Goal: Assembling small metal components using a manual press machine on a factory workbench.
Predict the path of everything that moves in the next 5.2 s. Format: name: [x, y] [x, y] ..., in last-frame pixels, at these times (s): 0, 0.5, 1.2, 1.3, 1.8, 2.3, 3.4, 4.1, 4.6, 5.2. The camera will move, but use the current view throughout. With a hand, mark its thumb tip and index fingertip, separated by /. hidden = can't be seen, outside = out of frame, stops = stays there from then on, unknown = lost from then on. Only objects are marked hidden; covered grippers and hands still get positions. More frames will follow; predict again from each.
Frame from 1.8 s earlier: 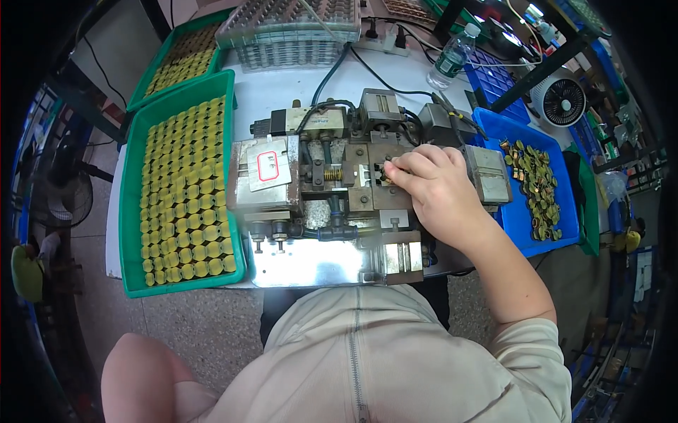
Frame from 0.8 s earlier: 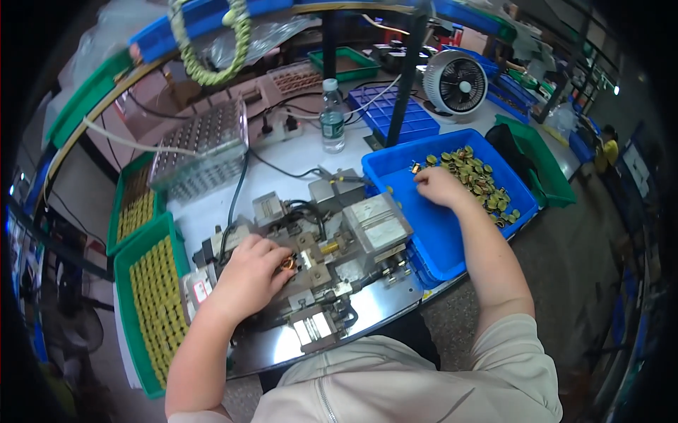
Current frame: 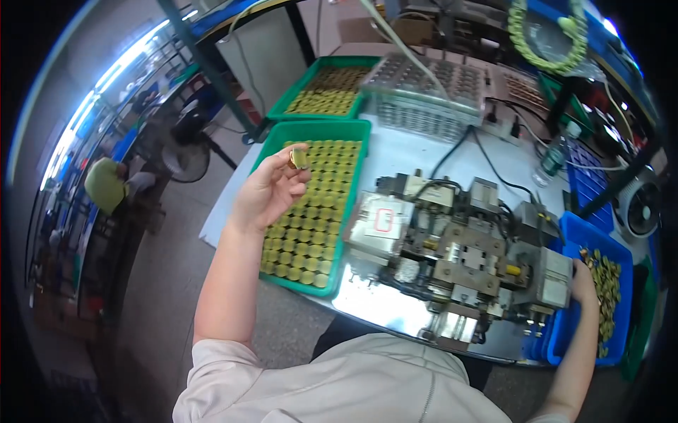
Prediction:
small yellow-topped copper coil component: [298, 159] [279, 193] [291, 198] [292, 198] [293, 197] [291, 201] hidden hidden hidden hidden
small yellow-topped copper coil component: hidden hidden hidden hidden hidden [587, 257] [486, 252] [471, 255] [468, 254] [477, 256]
left hand: [289, 155]/[303, 149] [281, 198]/[280, 191] [287, 206]/[295, 196] [287, 206]/[295, 197] [288, 204]/[296, 195] [284, 190]/[288, 182] [308, 161]/[307, 150] [311, 162]/[312, 152] [320, 158]/[318, 144] [465, 260]/[470, 248]

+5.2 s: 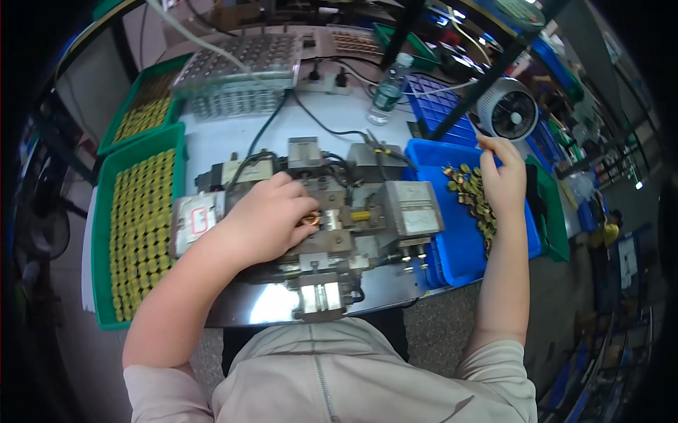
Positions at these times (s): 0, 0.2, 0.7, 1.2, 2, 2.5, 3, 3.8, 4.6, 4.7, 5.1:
small yellow-topped copper coil component: [311, 219] [315, 217] [309, 193] [112, 281] [127, 306] [131, 312] [116, 313] stops
small yellow-topped copper coil component: hidden [469, 169] [449, 168] [479, 165] [485, 175] [487, 175] [460, 170] [326, 215] [313, 218] stops
left hand: [308, 227]/[308, 212] [311, 226]/[315, 208] [303, 209]/[303, 182] [113, 281]/[113, 263] [133, 316]/[134, 307] [129, 313]/[133, 308] [112, 264]/[116, 257] [143, 182]/[139, 168] [142, 179]/[139, 165] [141, 177]/[137, 161] [305, 219]/[307, 204]
right hand: [486, 154]/[479, 142] [474, 167]/[475, 164] [450, 172]/[456, 167] [477, 172]/[479, 162] [480, 178]/[484, 174] [482, 179]/[484, 174] [453, 177]/[455, 160] [338, 221]/[324, 203] [336, 232]/[314, 217] [338, 232]/[314, 216] [387, 198]/[364, 176]

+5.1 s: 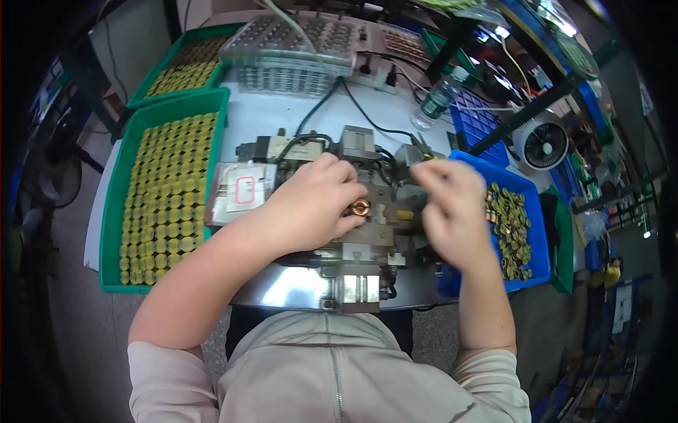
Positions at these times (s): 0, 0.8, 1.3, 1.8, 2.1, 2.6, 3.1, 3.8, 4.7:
small yellow-topped copper coil component: [360, 208] [356, 210] [358, 188] [126, 230] [129, 252] [140, 260] [143, 260] hidden hidden
small yellow-topped copper coil component: hidden [446, 190] [448, 193] hidden hidden hidden hidden hidden [514, 223]
left hand: [352, 208]/[357, 194] [351, 217]/[362, 201] [348, 198]/[357, 183] [128, 238]/[130, 218] [129, 263]/[130, 243] [137, 273]/[143, 255] [136, 263]/[138, 257] [138, 260]/[139, 259] [162, 170]/[159, 155]
right hand: [432, 201]/[417, 177] [447, 205]/[452, 184] [445, 201]/[447, 190] [455, 199]/[451, 195] [462, 185]/[458, 183] [472, 173]/[464, 180] [459, 178]/[458, 182] [445, 203]/[442, 191] outside

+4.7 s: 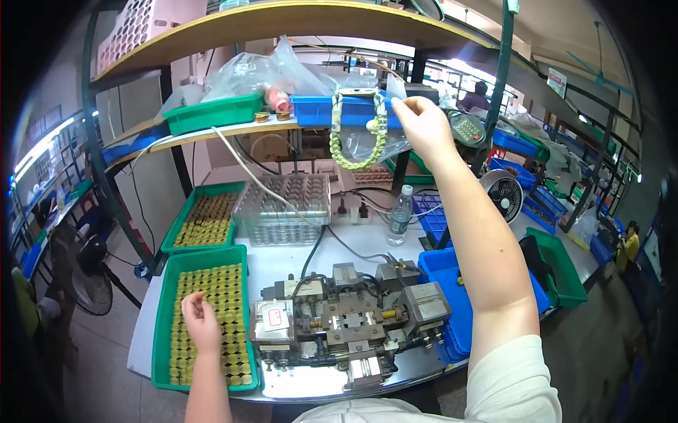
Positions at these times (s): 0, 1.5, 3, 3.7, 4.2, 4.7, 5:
small yellow-topped copper coil component: [461, 281] [433, 284] [365, 312] [362, 312] [359, 317] stops
left hand: [203, 303]/[200, 292] [190, 304]/[186, 294] unknown
right hand: [400, 106]/[400, 117] [431, 292]/[432, 283] [366, 316]/[355, 304] [365, 316]/[355, 306] [368, 319]/[354, 310] [371, 324]/[351, 313] [403, 297]/[383, 283]

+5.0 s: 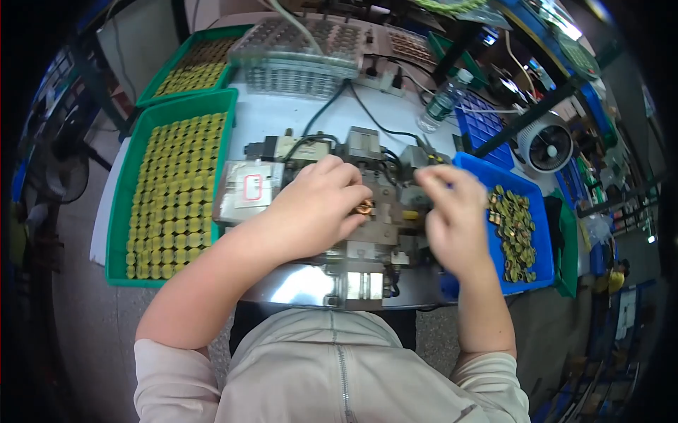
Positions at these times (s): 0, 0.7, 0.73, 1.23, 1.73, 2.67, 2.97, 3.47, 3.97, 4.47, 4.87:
small yellow-topped copper coil component: [363, 208] [364, 208] [363, 208] [360, 211] [357, 208] [357, 206] [357, 207] [362, 208] [260, 152] [133, 217] [139, 239]
left hand: [351, 210]/[356, 195] [360, 211]/[366, 197] [360, 211]/[364, 198] [356, 213]/[362, 200] [352, 212]/[360, 198] [353, 210]/[356, 198] [351, 209]/[355, 198] [352, 214]/[360, 199] [262, 166]/[265, 132] [133, 227]/[136, 212] [139, 250]/[143, 235]
right hand: [439, 208]/[423, 179] [485, 208]/[491, 203] [484, 207]/[491, 201] [470, 205]/[482, 199] [466, 204]/[478, 199] [464, 204]/[476, 199] [464, 204]/[476, 199] [464, 203]/[475, 198] [467, 206]/[477, 200] [484, 190]/[491, 181] [488, 196]/[493, 185]

